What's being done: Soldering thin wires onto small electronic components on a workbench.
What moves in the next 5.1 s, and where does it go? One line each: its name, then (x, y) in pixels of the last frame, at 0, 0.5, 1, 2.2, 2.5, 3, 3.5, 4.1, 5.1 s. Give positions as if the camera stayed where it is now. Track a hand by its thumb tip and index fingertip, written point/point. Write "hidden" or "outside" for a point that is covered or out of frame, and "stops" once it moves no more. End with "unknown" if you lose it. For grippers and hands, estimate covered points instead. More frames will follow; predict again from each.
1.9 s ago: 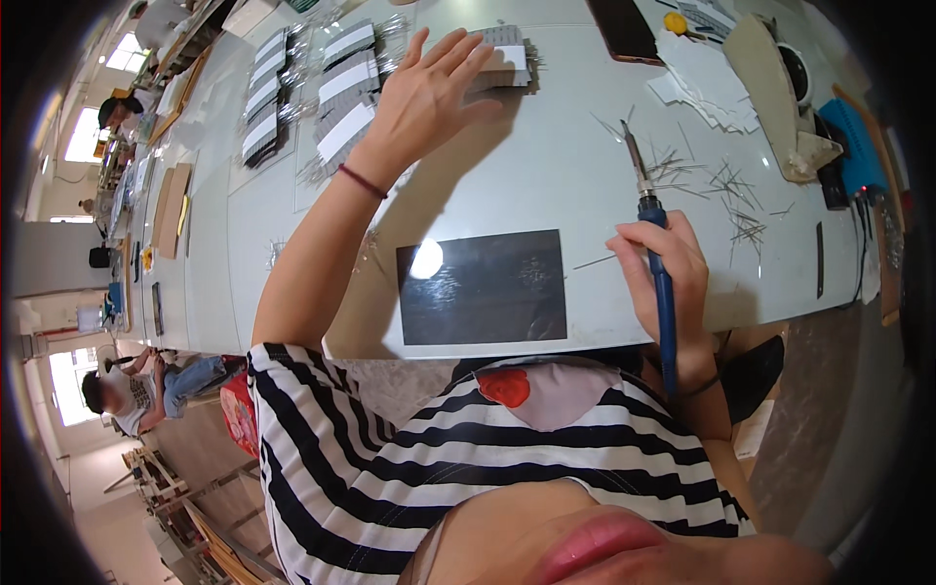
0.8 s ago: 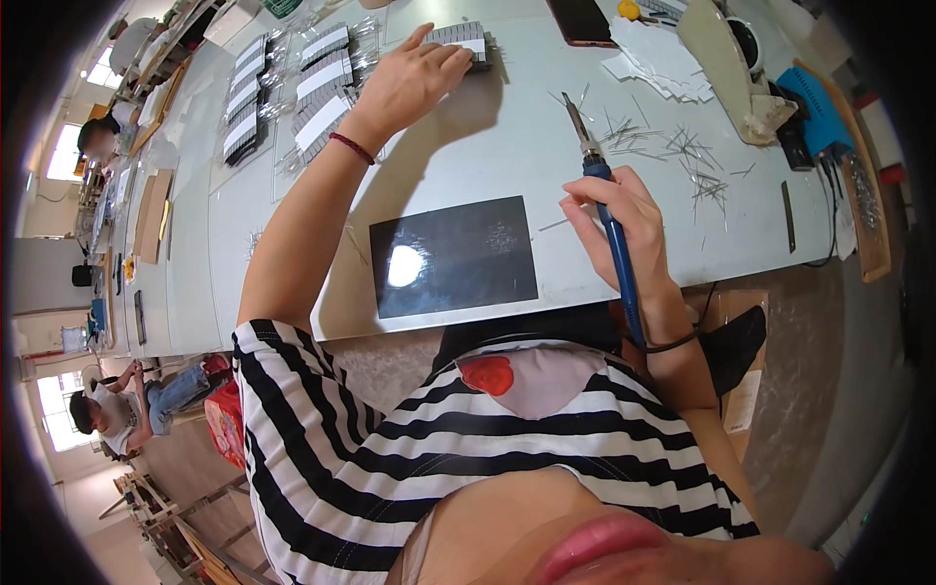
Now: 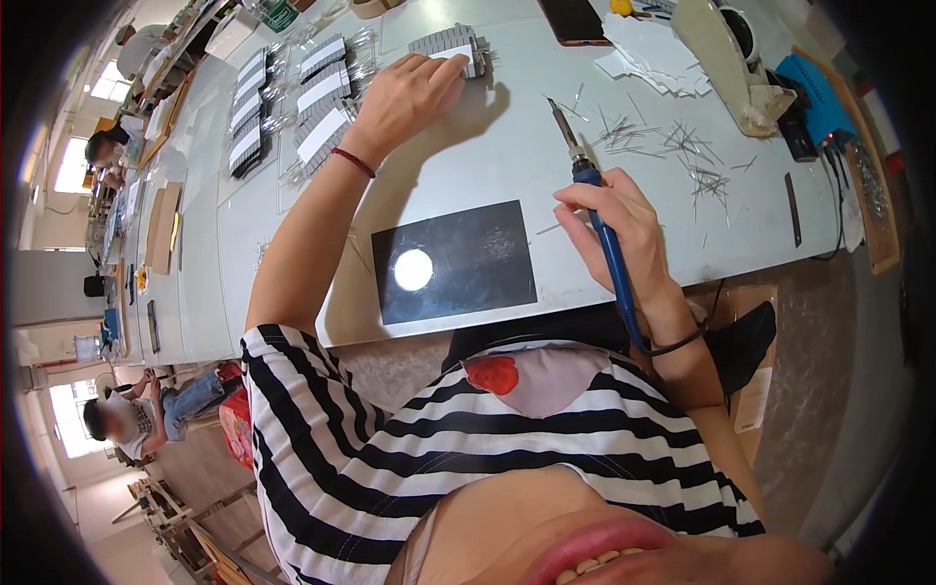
blue soldering iron: (588, 178) (591, 180) (590, 179) (585, 179) (586, 182) (584, 173) (558, 191) (572, 187) (612, 175)
gray striped panel with white label: (446, 54) (447, 61) (449, 64) hidden hidden (460, 255) (466, 255) (464, 252) (462, 248)
left hand: (457, 78)/(466, 55) (427, 100)/(427, 54) (427, 96)/(434, 59) (421, 44)/(425, 28) (381, 61)/(378, 39) (457, 284)/(454, 253) (515, 326)/(491, 273) (497, 333)/(483, 307) (512, 318)/(487, 269)
right hand: (567, 212)/(566, 197) (569, 212)/(569, 196) (569, 214)/(566, 194) (566, 213)/(564, 195) (567, 216)/(564, 200) (569, 219)/(557, 195) (550, 234)/(535, 214) (557, 232)/(544, 211) (586, 221)/(579, 199)

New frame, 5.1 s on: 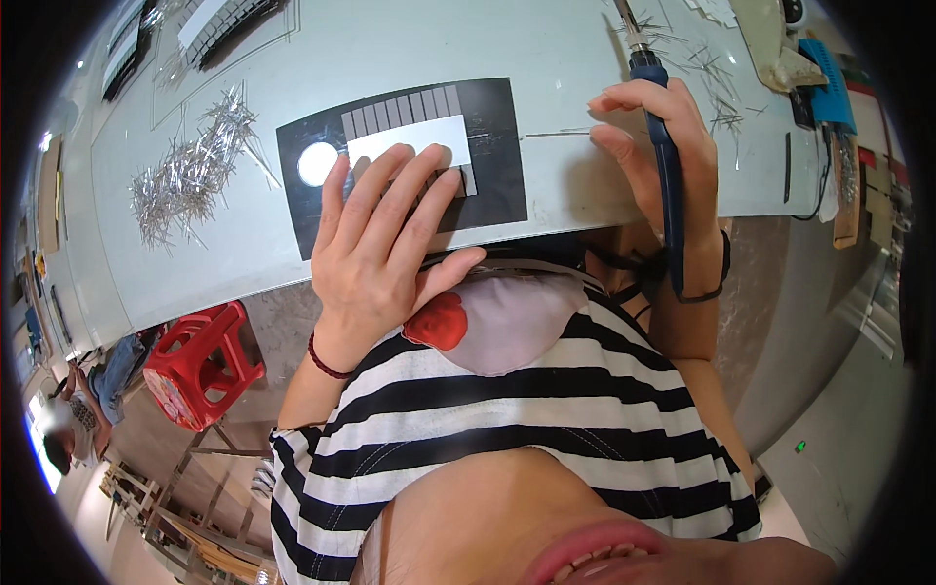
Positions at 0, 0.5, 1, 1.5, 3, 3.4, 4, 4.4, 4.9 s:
blue soldering iron: (649, 76) (583, 64) (652, 83) (651, 99) (619, 141) (615, 140) (610, 132) (603, 133) (653, 125)
thin silver wire: (559, 135) (511, 134) (500, 140) (500, 140) (500, 140) (500, 140) (500, 140) (500, 140) (504, 134)
right hand: (593, 123)/(600, 94) (543, 120)/(542, 91) (709, 146)/(676, 51) (664, 100)/(674, 92) (632, 111)/(658, 139) (627, 112)/(652, 138) (621, 104)/(647, 135) (599, 95)/(639, 122) (669, 99)/(670, 118)

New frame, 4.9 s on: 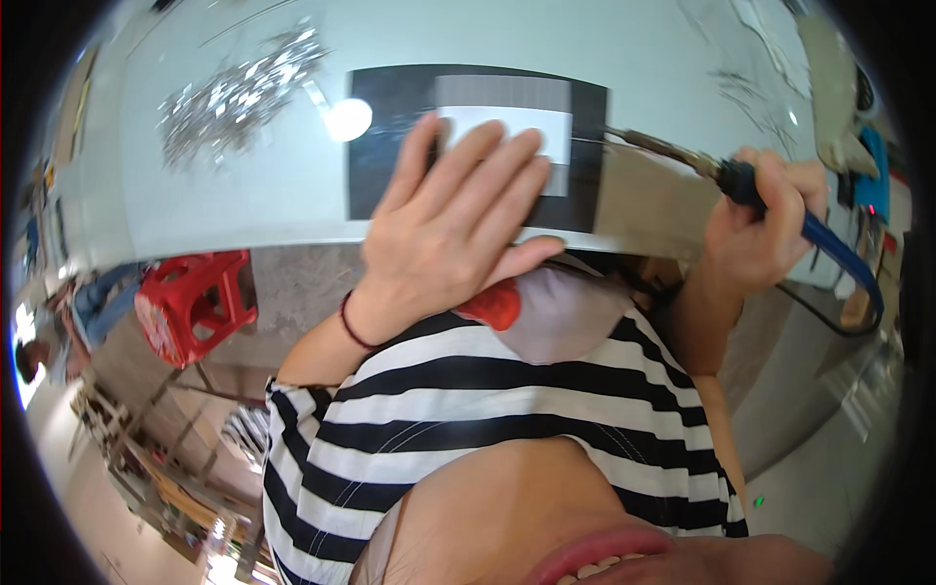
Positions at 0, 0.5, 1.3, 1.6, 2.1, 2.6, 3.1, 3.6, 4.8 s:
blue soldering iron: (740, 181) (728, 169) (717, 175) (715, 175) (705, 170) (671, 147) (637, 133) (615, 130) (592, 134)
gray striped panel with white label: (505, 136) (549, 124) stops
thin silver wire: hidden hidden (358, 130) (418, 135) (412, 110) (440, 116) (436, 119) (436, 122) (428, 124)
thin silver wire: hidden hidden hidden (398, 101) (370, 93) stops
left hand: (556, 239)/(533, 161) (337, 151)/(314, 108) (377, 183)/(345, 127) (447, 214)/(417, 138) (454, 202)/(406, 119) (449, 201)/(417, 119) (449, 204)/(416, 123) (451, 207)/(419, 127) (448, 206)/(407, 124)
right hand: (761, 164)/(757, 180) (761, 141)/(762, 190) (743, 146)/(749, 191) (741, 145)/(747, 185) (737, 133)/(747, 182) (699, 103)/(714, 154) (658, 90)/(680, 138) (634, 85)/(660, 130) (595, 99)/(643, 130)

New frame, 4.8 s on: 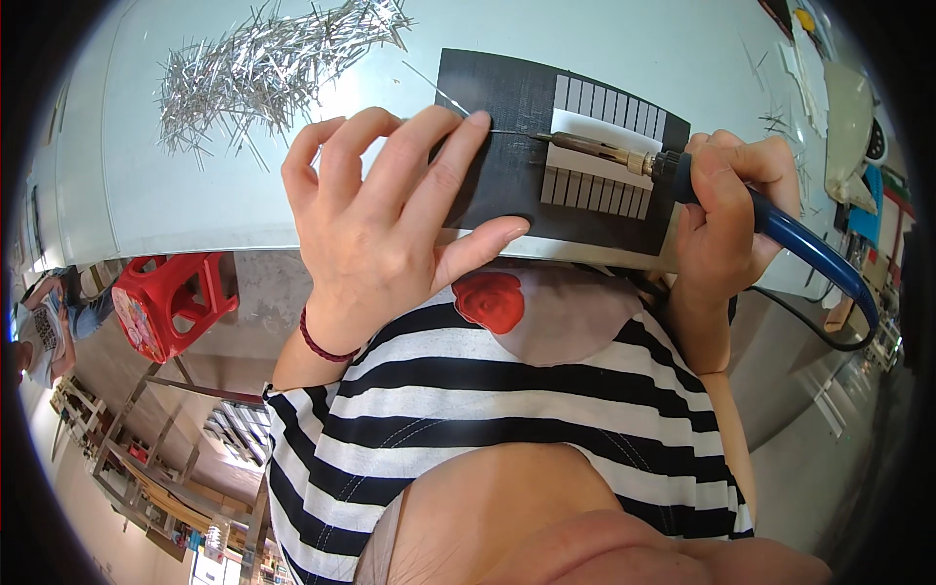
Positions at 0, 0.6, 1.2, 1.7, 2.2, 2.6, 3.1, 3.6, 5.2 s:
blue soldering iron: (679, 175) (664, 165) (791, 156) (766, 151) (767, 163) (755, 168) (747, 174) (740, 149) (781, 180)
gray striped panel with white label: (604, 146) (604, 146) (590, 141) (549, 197) hidden outside stops
gray striped panel with white label: outside outside outside outside outside outside outside (598, 139) (577, 143)
thin silver wire: hidden hidden (679, 170) (630, 233) hidden hidden hidden hidden hidden
thin silver wire: (502, 130) (481, 126) (464, 117) (431, 163) hidden hidden hidden hidden hidden
thin silver wire: (437, 89) (380, 126) (333, 206) stops
thin silver wire: hidden hidden hidden (704, 179) (704, 179) (704, 179) (704, 179) (699, 172) (670, 174)
left hand: (515, 221)/(475, 126) (364, 115)/(359, 92) (587, 258)/(608, 172) (536, 247)/(553, 217) unknown
right hand: (689, 146)/(721, 181) (672, 135)/(701, 169) (754, 165)/(758, 133) (732, 158)/(736, 142) (738, 174)/(737, 161) (692, 186)/(735, 173) (698, 191)/(729, 180) (686, 177)/(715, 156) (803, 233)/(790, 156)

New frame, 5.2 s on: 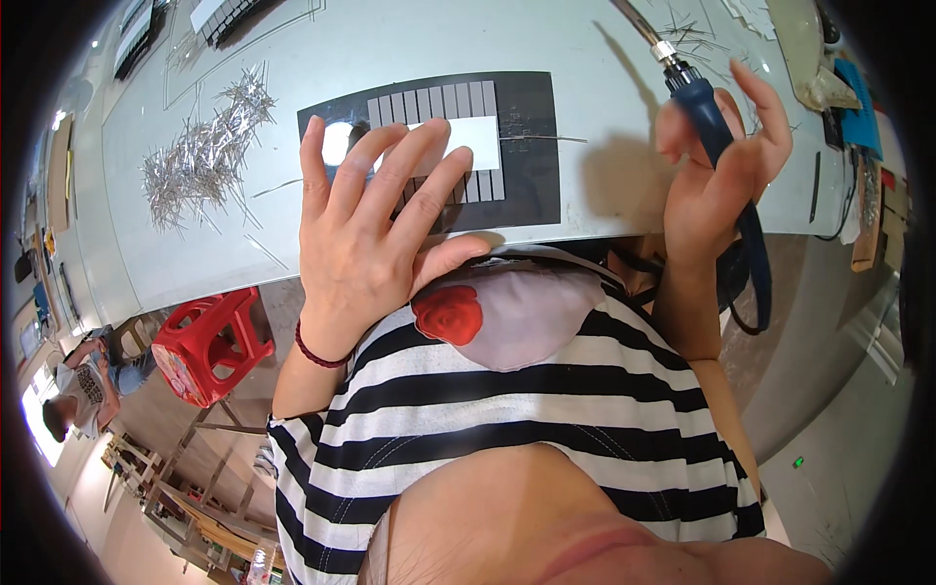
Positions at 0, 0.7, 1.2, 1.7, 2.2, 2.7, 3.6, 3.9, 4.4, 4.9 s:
blue soldering iron: (690, 91) (685, 128) (638, 111) (588, 115) (671, 94) (737, 115) (705, 115) (628, 105) (624, 99) (681, 123)
gray striped panel with white label: (436, 145) (429, 144) (433, 148) (443, 151) (439, 153) (439, 153) (434, 148) (436, 147) (428, 149) (425, 172)
thin silver wire: (544, 137) (544, 137) (544, 137) (534, 141) (546, 139) (546, 139) (546, 139) (549, 140) (554, 149) (529, 153)
left hand: (487, 239)/(458, 155) (489, 241)/(450, 150) (462, 246)/(430, 202) (481, 252)/(462, 186) (419, 309)/(393, 301) (350, 304)/(338, 321) (445, 241)/(428, 204) (467, 207)/(497, 161) (448, 200)/(479, 165) (451, 219)/(474, 181)
right hand: (735, 143)/(701, 60) (713, 106)/(707, 123) (554, 186)/(590, 138) (525, 190)/(542, 140) (599, 142)/(627, 107) (692, 147)/(688, 113) (615, 135)/(643, 123) (577, 149)/(584, 124) (574, 148)/(579, 124) (752, 216)/(694, 78)

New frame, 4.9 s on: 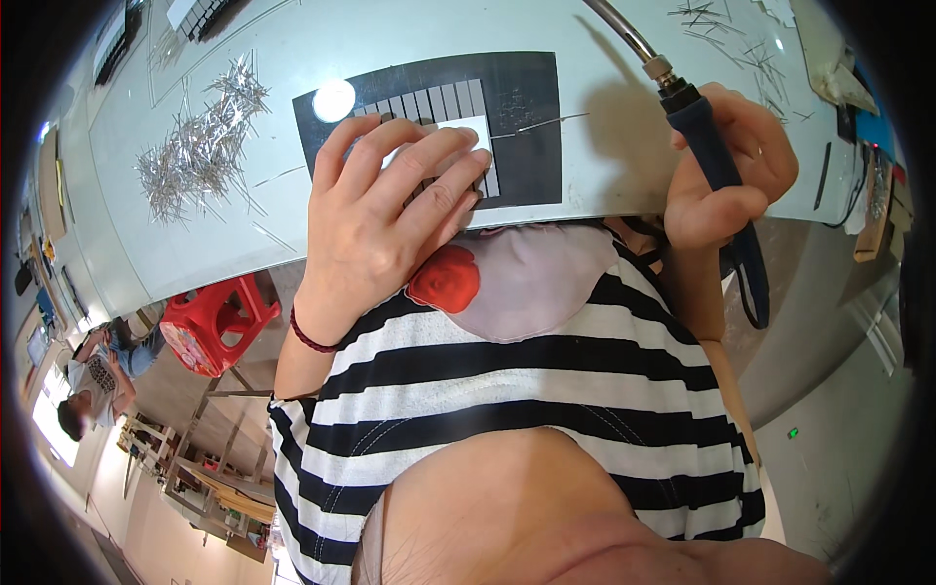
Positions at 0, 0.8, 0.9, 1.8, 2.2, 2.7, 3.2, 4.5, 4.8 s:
blue soldering iron: (687, 113) (696, 126) (693, 128) (672, 126) (665, 119) (657, 121) (654, 121) (700, 135) (717, 129)
gray striped panel with white label: (429, 145) (436, 141) (436, 141) (433, 140) (430, 140) (429, 140) hidden (435, 136) (457, 128)
right hand: (749, 217)/(705, 64) (716, 107)/(721, 128) (712, 102)/(723, 134) (685, 93)/(703, 130) (674, 78)/(701, 111) (666, 84)/(696, 111) (660, 83)/(696, 112) (723, 101)/(750, 147) (740, 101)/(750, 136)

